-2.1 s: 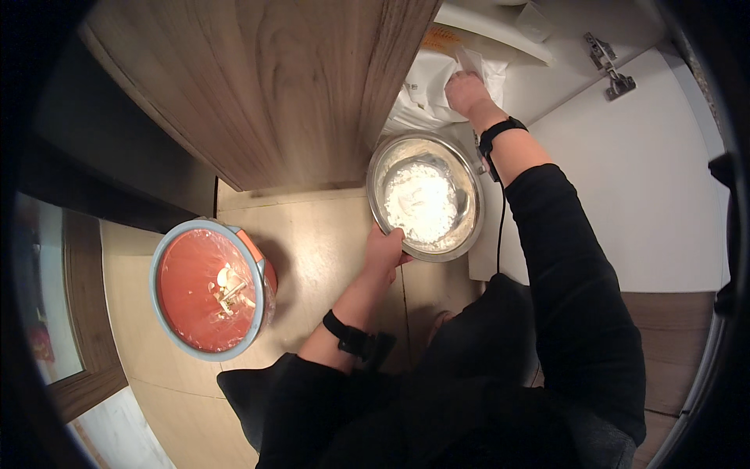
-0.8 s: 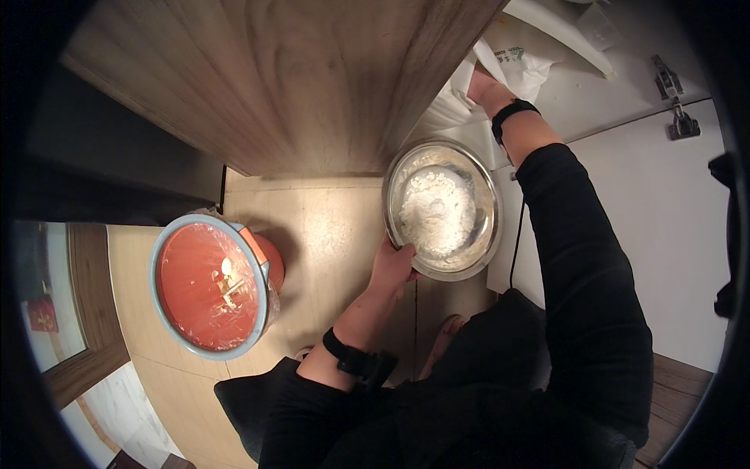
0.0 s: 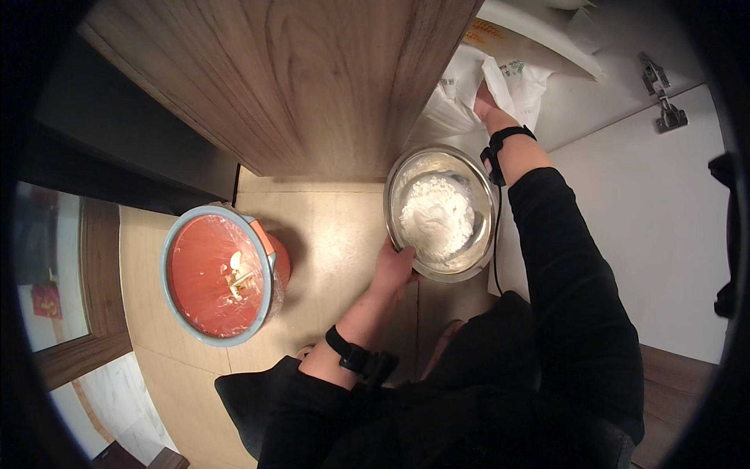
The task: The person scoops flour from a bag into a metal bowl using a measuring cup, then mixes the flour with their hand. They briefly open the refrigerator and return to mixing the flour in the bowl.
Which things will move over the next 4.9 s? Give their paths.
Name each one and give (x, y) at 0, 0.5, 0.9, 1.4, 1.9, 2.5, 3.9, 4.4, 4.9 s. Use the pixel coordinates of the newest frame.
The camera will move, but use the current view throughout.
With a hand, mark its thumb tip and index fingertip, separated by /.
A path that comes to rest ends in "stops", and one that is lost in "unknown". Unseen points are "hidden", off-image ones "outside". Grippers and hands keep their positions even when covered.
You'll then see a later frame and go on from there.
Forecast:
stainless steel mixing bowl: (442, 213) (448, 203) (450, 203) (450, 204) (451, 199) (448, 200) (440, 212) stops
clear plastic measuring cup: hidden (491, 90) (500, 94) (511, 108) (500, 124) (459, 196) (446, 222) (457, 192) (468, 138)
left hand: (414, 250)/(409, 235) (420, 238)/(415, 218) (421, 233)/(416, 212) (420, 235)/(414, 213) (421, 229)/(417, 211) (417, 234)/(417, 216) (404, 243)/(405, 231) (406, 242)/(406, 229) (409, 240)/(409, 226)
right hand: (447, 84)/(446, 72) (489, 95)/(493, 87) (499, 98)/(502, 93) (516, 116)/(518, 104) (508, 144)/(513, 136) (479, 192)/(476, 203) (459, 214)/(466, 209) (468, 211)/(477, 198) (484, 164)/(488, 149)

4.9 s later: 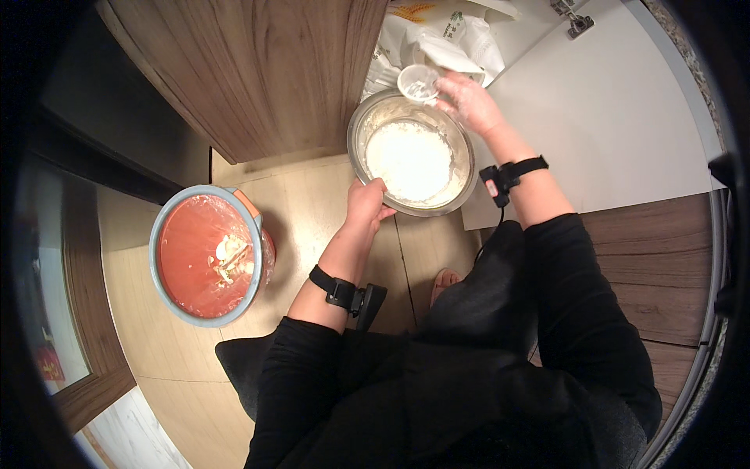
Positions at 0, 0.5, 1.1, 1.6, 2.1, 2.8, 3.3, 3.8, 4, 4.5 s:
stainless steel mixing bowl: (411, 152) (413, 152) (407, 161) (404, 168) (402, 169) (402, 169) (405, 165) (403, 163) (401, 167) (401, 170)
clear plastic measuring cup: (418, 83) (441, 60) hidden hidden hidden hidden (432, 55) (419, 106) (411, 156) (415, 138)
left hand: (383, 185)/(381, 175) (385, 184)/(382, 174) (381, 198)/(378, 190) (378, 202)/(375, 195) (378, 203)/(376, 196) (376, 205)/(372, 196) (379, 200)/(375, 190) (377, 199)/(375, 192) (372, 204)/(371, 194) (370, 208)/(370, 200)
right hand: (437, 102)/(438, 89) (454, 66)/(451, 61) (423, 48)/(423, 44) (403, 56)/(400, 53) (396, 52)/(396, 48) (418, 51)/(416, 47) (443, 61)/(444, 61) (427, 116)/(438, 119) (424, 141)/(427, 154) (435, 138)/(432, 145)

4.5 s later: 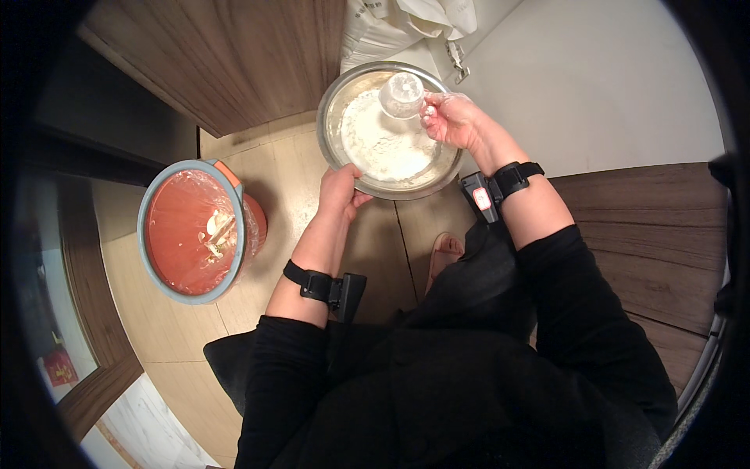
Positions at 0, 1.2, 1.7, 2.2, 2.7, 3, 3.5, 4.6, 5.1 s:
stainless steel mixing bowl: (390, 130) (392, 121) (397, 121) (399, 122) (397, 125) (396, 125) (397, 126) (402, 108) (398, 107)
clear plastic measuring cup: (402, 95) (407, 79) (425, 19) (400, 13) hidden hidden hidden (414, 20) (399, 95)
left hand: (358, 171)/(359, 163) (362, 162)/(361, 151) (366, 161)/(364, 148) (368, 163)/(367, 155) (369, 166)/(366, 157) (370, 165)/(368, 157) (370, 167)/(368, 159) (376, 143)/(372, 131) (370, 143)/(369, 134)
right hand: (424, 95)/(421, 102) (416, 84)/(427, 82) (435, 23)/(435, 15) (410, 13)/(413, 13) (388, 10)/(386, 11) (391, 16)/(396, 18) (387, 16)/(389, 20) (428, 28)/(433, 26) (422, 86)/(417, 96)

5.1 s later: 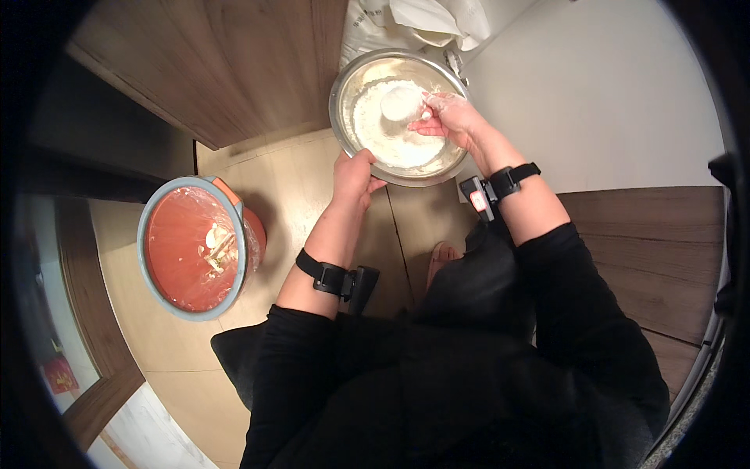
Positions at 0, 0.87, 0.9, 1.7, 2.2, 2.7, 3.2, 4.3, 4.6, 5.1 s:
stainless steel mixing bowl: (400, 117) (399, 139) (398, 139) (407, 129) (402, 130) (399, 135) (400, 135) (402, 123) (405, 124) (406, 132)
clear plastic measuring cup: (401, 104) (402, 113) (400, 107) (414, 32) (418, 23) hidden hidden (417, 37) (402, 105) (416, 99)
left hand: (372, 155)/(370, 145) (365, 181)/(361, 171) (364, 181)/(360, 171) (373, 169)/(371, 158) (373, 170)/(370, 159) (371, 178)/(370, 171) (373, 176)/(369, 165) (374, 159)/(370, 146) (377, 161)/(374, 148) (373, 169)/(370, 154)
right hand: (425, 95)/(419, 106) (426, 92)/(421, 105) (425, 90)/(417, 102) (425, 20)/(431, 27) (425, 22)/(428, 21) (412, 14)/(412, 16) (424, 25)/(424, 24) (430, 46)/(435, 43) (420, 90)/(421, 105) (437, 89)/(434, 103)

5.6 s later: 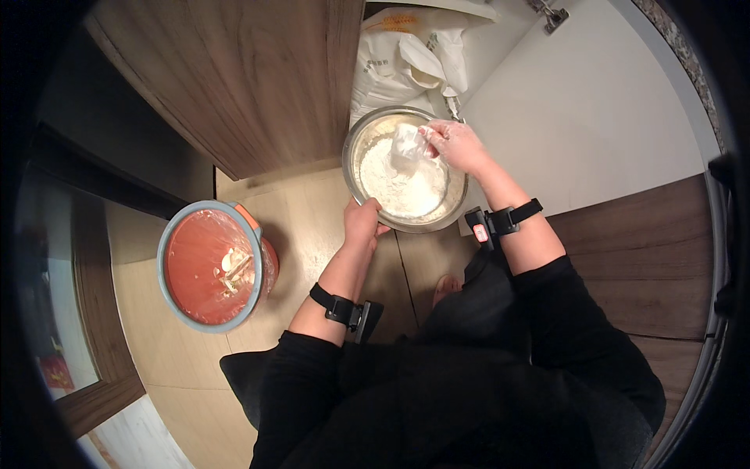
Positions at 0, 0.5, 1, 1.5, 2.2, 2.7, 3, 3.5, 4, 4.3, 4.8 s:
stainless steel mixing bowl: (405, 169) (407, 171) (404, 171) (407, 180) (418, 268) hidden hidden hidden hidden hidden hidden
clear plastic measuring cup: (408, 144) (407, 73) (416, 70) hidden hidden hidden hidden hidden hidden hidden hidden
left hand: (378, 203)/(374, 191) (378, 205)/(375, 192) (377, 206)/(375, 194) (373, 216)/(372, 206) (329, 348)/(327, 327) unknown
right hand: (422, 132)/(429, 142) (418, 68)/(425, 70) (423, 74)/(423, 72) (424, 64)/(427, 60) (449, 280)/(429, 262) unknown

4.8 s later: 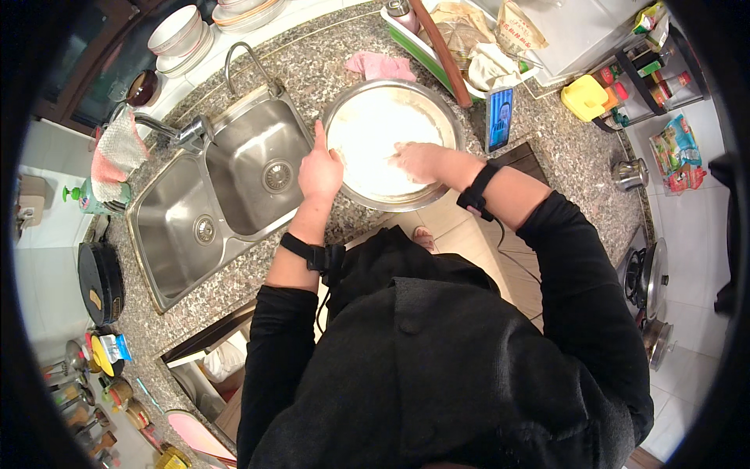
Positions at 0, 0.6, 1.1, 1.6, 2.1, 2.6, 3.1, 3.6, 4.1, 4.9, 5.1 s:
right hand: (409, 175)/(388, 164) (409, 165)/(393, 149) (413, 172)/(394, 168) (405, 170)/(383, 171) (409, 155)/(389, 146) (422, 174)/(392, 157) (418, 179)/(395, 170) (414, 178)/(391, 178) (405, 173)/(385, 168) (424, 178)/(408, 175) (407, 159)/(391, 156)

